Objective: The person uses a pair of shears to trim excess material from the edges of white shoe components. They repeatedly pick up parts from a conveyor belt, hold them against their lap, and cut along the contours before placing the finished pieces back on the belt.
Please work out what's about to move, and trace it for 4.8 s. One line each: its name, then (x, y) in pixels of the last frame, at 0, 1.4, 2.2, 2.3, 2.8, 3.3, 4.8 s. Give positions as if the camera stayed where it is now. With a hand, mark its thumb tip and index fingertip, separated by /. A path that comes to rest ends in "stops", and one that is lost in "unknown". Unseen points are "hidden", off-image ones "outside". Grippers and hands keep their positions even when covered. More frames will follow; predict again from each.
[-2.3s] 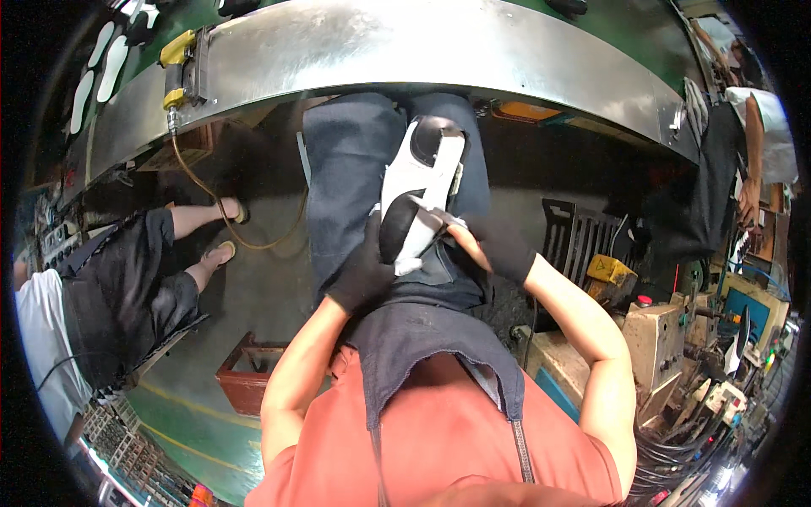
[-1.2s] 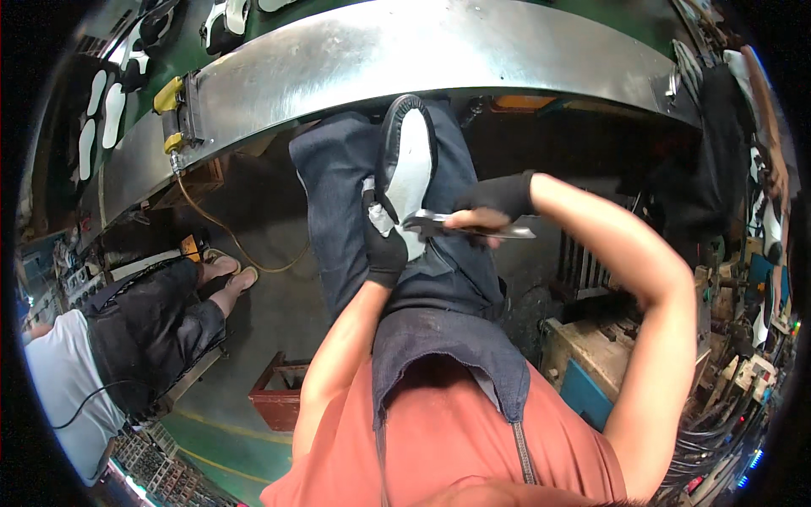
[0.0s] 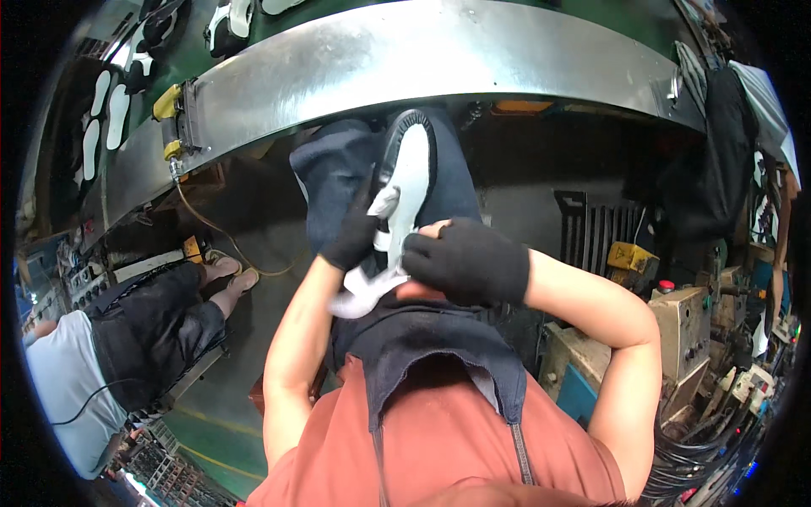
metal shoe pliers: (378, 286) (447, 183) (459, 213) (435, 236) (417, 204) (395, 214) (402, 241)
black and white shoe: (405, 184) outside stops
black and white shoe: hidden outside (360, 223) (370, 218) (382, 205) (372, 199) (368, 208)
left hand: (386, 198)/(380, 173) outside (345, 186)/(341, 165) (359, 154)/(371, 150) (359, 140)/(390, 141) (318, 132)/(378, 143) (302, 176)/(373, 172)
right hand: (422, 263)/(439, 240) (450, 191)/(445, 195) (470, 225)/(453, 251) (447, 246)/(432, 275) (427, 217)/(415, 222) (413, 205)/(374, 247) (402, 267)/(394, 253)

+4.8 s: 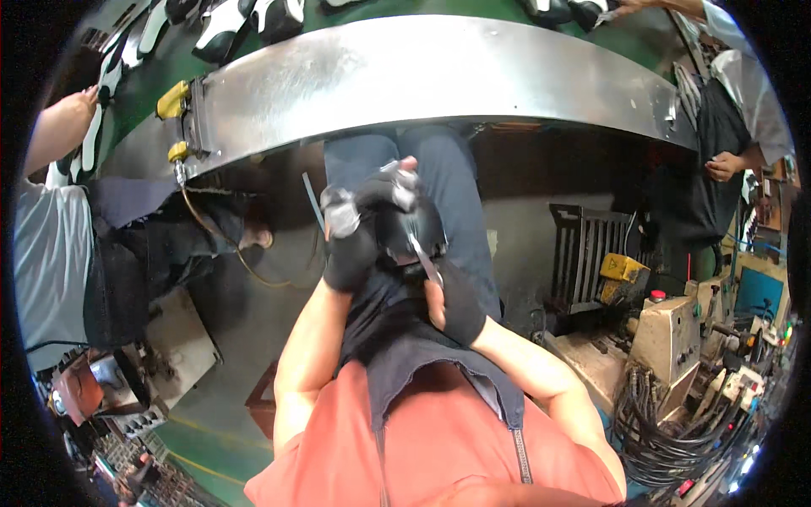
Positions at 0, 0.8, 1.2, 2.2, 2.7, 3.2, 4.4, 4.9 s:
metal shoe pliers: (423, 257) (434, 223) (440, 202) (473, 233) (461, 260) (448, 245) (489, 223) (442, 229)
black and white shoe: (408, 228) (429, 286) (415, 225) (423, 223) (418, 231) (423, 224) (414, 200) (408, 206)
left hand: (343, 192)/(411, 191) (430, 269)/(437, 259) (392, 189)/(376, 178) (421, 219)/(389, 187) (404, 269)/(399, 252) (427, 290)/(395, 246) (403, 231)/(388, 208) (377, 209)/(391, 198)
right hand: (424, 283)/(415, 269) (443, 338)/(441, 319) (452, 197)/(441, 237) (479, 238)/(497, 247) (472, 268)/(477, 281) (459, 260)/(471, 263) (485, 225)/(513, 232) (455, 243)/(465, 247)

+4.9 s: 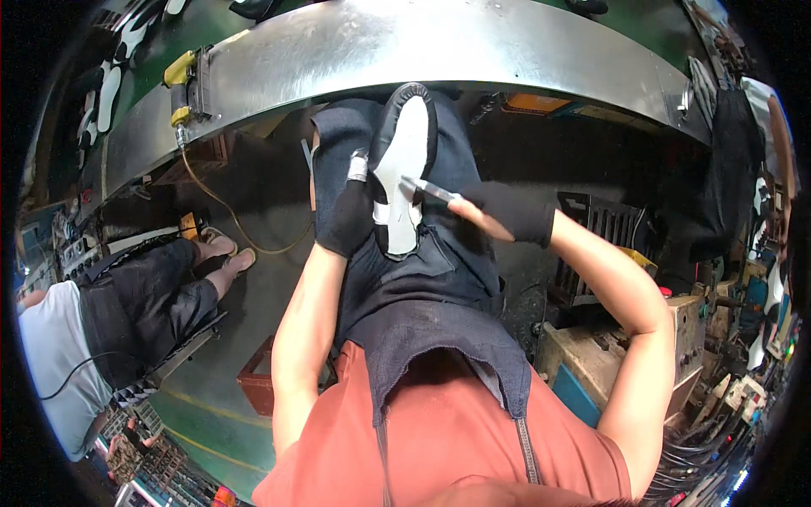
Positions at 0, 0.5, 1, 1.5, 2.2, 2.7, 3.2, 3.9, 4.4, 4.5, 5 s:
metal shoe pliers: (435, 193) (458, 199) (435, 196) (463, 238) (452, 191) (487, 229) (403, 188) (403, 189) (397, 185) (388, 191) (393, 238)
black and white shoe: (403, 171) (418, 169) (412, 177) (404, 150) outside stops
black and white shoe: hidden hidden hidden outside outside (336, 152) (378, 169) (373, 158) (380, 156) (374, 160) (357, 180)
left hand: (370, 171)/(386, 162) (412, 169)/(400, 153) (410, 177)/(400, 152) (412, 129)/(410, 110) outside (285, 138)/(277, 109) (356, 104)/(384, 111) (349, 116)/(396, 123) (371, 131)/(397, 129) (368, 137)/(390, 133) (373, 211)/(361, 155)
right hand: (446, 206)/(459, 213) (464, 217)/(491, 218) (454, 223)/(463, 220) (470, 240)/(453, 262) (456, 194)/(448, 204) (495, 234)/(464, 251) (426, 192)/(399, 210) (422, 194)/(394, 229) (401, 211)/(403, 218) (396, 215)/(397, 221) (400, 259)/(383, 236)

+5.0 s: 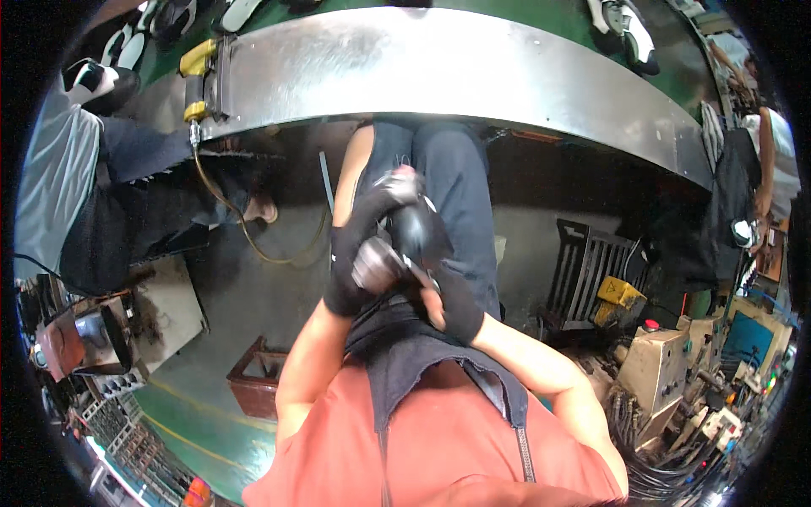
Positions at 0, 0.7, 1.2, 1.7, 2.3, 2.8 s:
metal shoe pliers: (416, 270) (436, 202) (434, 245) (466, 229) (450, 248) (399, 308)
black and white shoe: (413, 232) (416, 227) (423, 229) (425, 222) stops
left hand: (415, 256)/(403, 192) (395, 201)/(385, 177) (414, 256)/(397, 227) (416, 213)/(397, 182) (420, 253)/(420, 230) (436, 283)/(407, 242)
right hand: (421, 291)/(407, 267) (447, 191)/(434, 234) (443, 257)/(451, 266) (469, 253)/(479, 255) (461, 263)/(468, 271) (433, 311)/(452, 298)

